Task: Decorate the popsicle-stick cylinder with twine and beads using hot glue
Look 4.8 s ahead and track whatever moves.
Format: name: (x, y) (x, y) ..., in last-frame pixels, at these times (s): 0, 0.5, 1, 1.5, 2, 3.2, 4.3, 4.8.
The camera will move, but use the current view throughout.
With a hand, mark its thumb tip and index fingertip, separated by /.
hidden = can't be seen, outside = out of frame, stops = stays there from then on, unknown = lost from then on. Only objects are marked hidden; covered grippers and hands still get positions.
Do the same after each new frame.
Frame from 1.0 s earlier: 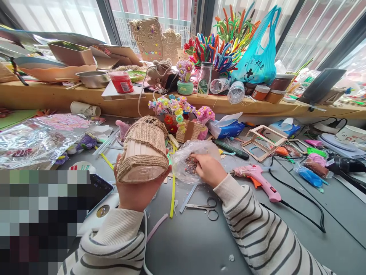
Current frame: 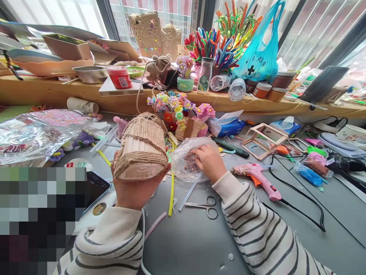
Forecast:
twine-wrapped popsicle-stick cylinder: (142, 150) (144, 151) (144, 150) (145, 151) (163, 164) (181, 184) (173, 171) (168, 163)
tiny bead: hidden hidden hidden hidden (203, 147) (194, 161) (201, 163) (195, 220)
left hand: (121, 150)/(146, 141) (121, 150)/(148, 141) (121, 150)/(150, 140) (121, 150)/(150, 140) (147, 165)/(159, 162) (168, 186)/(179, 159) (162, 171)/(174, 160) (159, 164)/(169, 153)
right hand: (194, 158)/(190, 154) (187, 157)/(190, 152) (186, 157)/(189, 151) (186, 155)/(189, 151) (206, 148)/(204, 149) (200, 164)/(196, 164) (209, 165)/(205, 167) (201, 219)/(197, 224)

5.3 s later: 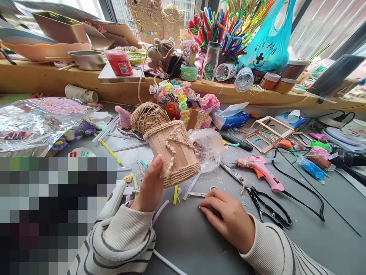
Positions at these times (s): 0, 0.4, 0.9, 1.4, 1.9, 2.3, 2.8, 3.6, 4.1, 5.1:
twine-wrapped popsicle-stick cylinder: (173, 154) (173, 153) (173, 152) (172, 154) (172, 154) (172, 154) (186, 168) (193, 181) stops
pink hot glue gun: (260, 166) (260, 166) (260, 166) (260, 166) (260, 166) (258, 163) (284, 139) (271, 124) stops
left hand: (162, 152)/(172, 142) (164, 153)/(172, 142) (164, 154)/(172, 143) (162, 153)/(172, 148) (163, 151)/(171, 146) (161, 152)/(172, 149) (174, 171)/(181, 156) (178, 185)/(190, 155) (180, 185)/(191, 159) (178, 185)/(189, 153)
right hand: (206, 207)/(199, 208) (205, 208)/(199, 209) (206, 207)/(199, 206) (219, 202)/(220, 191) (251, 169)/(252, 171) (250, 171)/(260, 173) (273, 149)/(283, 146) (253, 145)/(264, 140) (253, 146)/(264, 140) (254, 144)/(269, 150)

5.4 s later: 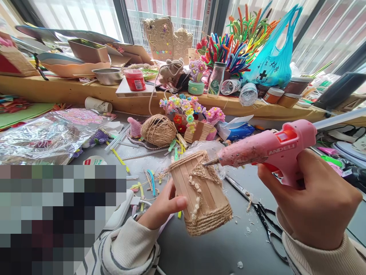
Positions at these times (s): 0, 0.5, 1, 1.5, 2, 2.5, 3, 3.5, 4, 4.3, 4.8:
twine-wrapped popsicle-stick cylinder: (200, 193) (200, 192) (200, 190) (200, 188) (200, 187) (200, 185) (200, 186) (168, 166) (164, 161) (167, 161) (168, 161)
pink hot glue gun: (277, 147) (278, 146) (282, 147) (289, 151) (289, 153) (285, 152) (282, 152) (302, 139) (268, 176) (265, 178) (271, 182)
left hand: (187, 198)/(197, 166) (187, 198)/(198, 167) (189, 197)/(197, 164) (190, 193)/(196, 163) (192, 191)/(196, 163) (192, 189)/(196, 164) (191, 187)/(199, 162) (143, 162)/(165, 154) (141, 157)/(162, 147) (145, 158)/(163, 144) (146, 156)/(164, 144)
right hand: (260, 160)/(280, 175) (259, 159)/(281, 173) (263, 161)/(278, 169) (265, 164)/(277, 157) (264, 164)/(280, 148) (261, 163)/(277, 150) (261, 163)/(285, 140) (284, 149)/(300, 153) (261, 180)/(271, 182) (260, 182)/(271, 178) (230, 197)/(228, 198)

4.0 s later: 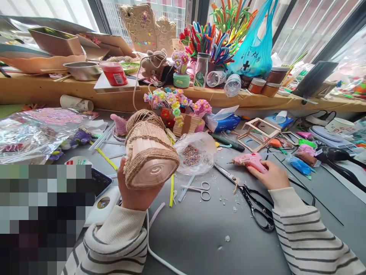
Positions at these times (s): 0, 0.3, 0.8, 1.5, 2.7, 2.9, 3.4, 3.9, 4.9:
twine-wrapped popsicle-stick cylinder: (150, 155) (152, 155) (154, 155) (142, 153) (139, 151) (137, 151) (140, 148) (126, 145) (134, 146)
left hand: (124, 153)/(147, 142) (128, 153)/(148, 139) (129, 151)/(149, 139) (122, 148)/(147, 137) (122, 148)/(144, 135) (121, 148)/(142, 137) (123, 146)/(138, 135) (118, 152)/(133, 139) (124, 150)/(135, 138)
right hand: (246, 165)/(256, 167) (245, 167)/(255, 163) (217, 183)/(215, 184) (229, 176)/(226, 178) (235, 196)/(231, 197) (246, 189)/(243, 189) (247, 187)/(243, 187) (249, 191)/(249, 197) (249, 187)/(248, 196)

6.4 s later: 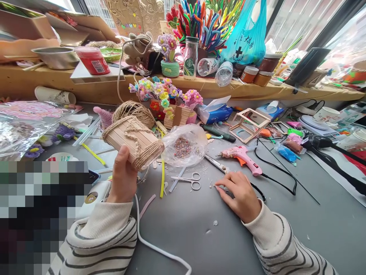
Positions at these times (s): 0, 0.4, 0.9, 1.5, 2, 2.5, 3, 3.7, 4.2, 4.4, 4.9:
twine-wrapped popsicle-stick cylinder: (133, 142) (134, 143) (136, 146) (138, 148) stops
left hand: (123, 144)/(135, 136) (125, 145)/(134, 137) (128, 147)/(135, 140) (133, 146)/(137, 138) stops
right hand: (220, 185)/(216, 185) (210, 164)/(206, 164) (187, 149)/(182, 147) (187, 145)/(189, 143) (186, 147)/(188, 141) (185, 147)/(188, 141) (186, 146)/(188, 140) (185, 146)/(188, 141) (185, 145)/(188, 140) (186, 142)/(189, 141) (188, 150)/(189, 151)

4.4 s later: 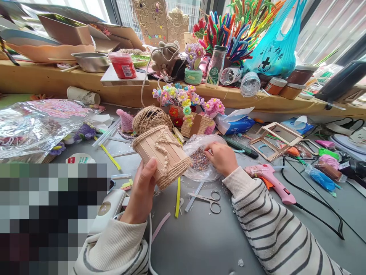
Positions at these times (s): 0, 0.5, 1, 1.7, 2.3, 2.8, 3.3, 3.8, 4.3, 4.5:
twine-wrapped popsicle-stick cylinder: (162, 156) (162, 156) (161, 155) (162, 154) (163, 154) (163, 154) (164, 155) (189, 178) (204, 207) (204, 210)
tiny bead: hidden (207, 162) (208, 209) (214, 210) (208, 215) (207, 214) (210, 214) (232, 198) (233, 174) (225, 179)
left hand: (156, 154)/(159, 143) (156, 155)/(159, 143) (157, 154)/(163, 144) (157, 155)/(165, 147) (154, 155)/(165, 147) (155, 156)/(164, 149) (158, 156)/(165, 146) (183, 173)/(187, 158) (192, 196)/(205, 177) (190, 199)/(205, 189)
right hand: (204, 152)/(206, 151) (208, 162)/(209, 163) (213, 208)/(210, 211) (220, 212)/(216, 214) (216, 219)/(211, 220) (214, 218)/(210, 218) (214, 215)/(212, 218) (233, 202)/(231, 203) (239, 178)/(235, 178) (237, 190)/(230, 183)

